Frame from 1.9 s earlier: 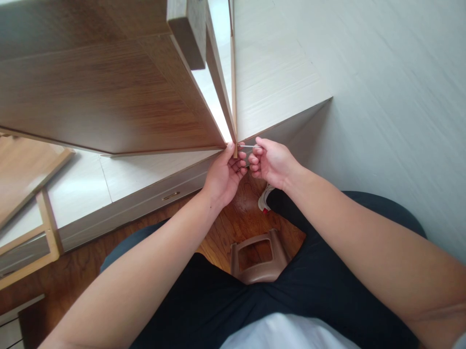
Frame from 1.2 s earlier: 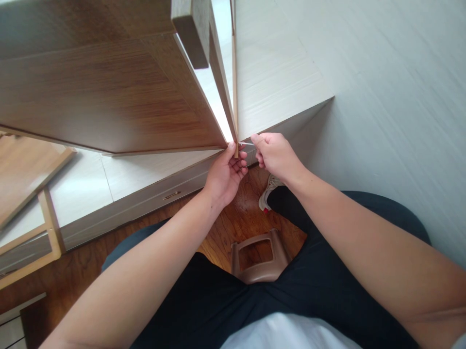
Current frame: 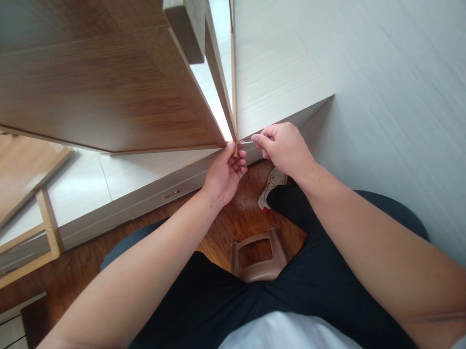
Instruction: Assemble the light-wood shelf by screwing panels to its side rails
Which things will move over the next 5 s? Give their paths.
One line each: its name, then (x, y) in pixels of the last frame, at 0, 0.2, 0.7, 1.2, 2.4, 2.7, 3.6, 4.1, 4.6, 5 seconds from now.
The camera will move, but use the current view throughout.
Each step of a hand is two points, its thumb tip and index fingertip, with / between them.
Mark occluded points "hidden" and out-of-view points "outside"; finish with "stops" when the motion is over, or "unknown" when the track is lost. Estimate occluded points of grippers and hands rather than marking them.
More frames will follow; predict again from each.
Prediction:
right hand: (253, 137)/(259, 152) (253, 138)/(258, 152) (250, 137)/(256, 153) (254, 122)/(252, 153) (255, 136)/(262, 151) (247, 138)/(258, 155) (248, 149)/(253, 159) (247, 149)/(253, 159) (247, 146)/(251, 158) (249, 145)/(253, 157)

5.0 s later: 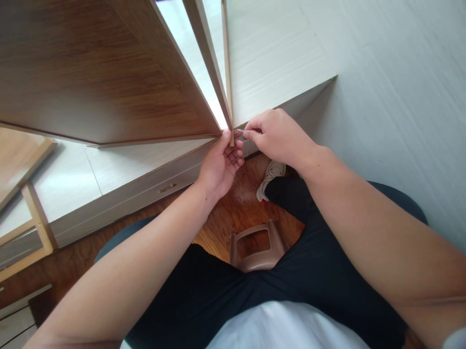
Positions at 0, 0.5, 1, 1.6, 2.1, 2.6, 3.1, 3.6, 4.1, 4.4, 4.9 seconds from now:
right hand: (245, 133)/(249, 146) (244, 134)/(247, 147) (241, 135)/(247, 145) (242, 134)/(245, 145) (244, 134)/(244, 135) (241, 133)/(244, 135) (239, 133)/(245, 136) (242, 134)/(246, 137) (240, 134)/(250, 137) stops

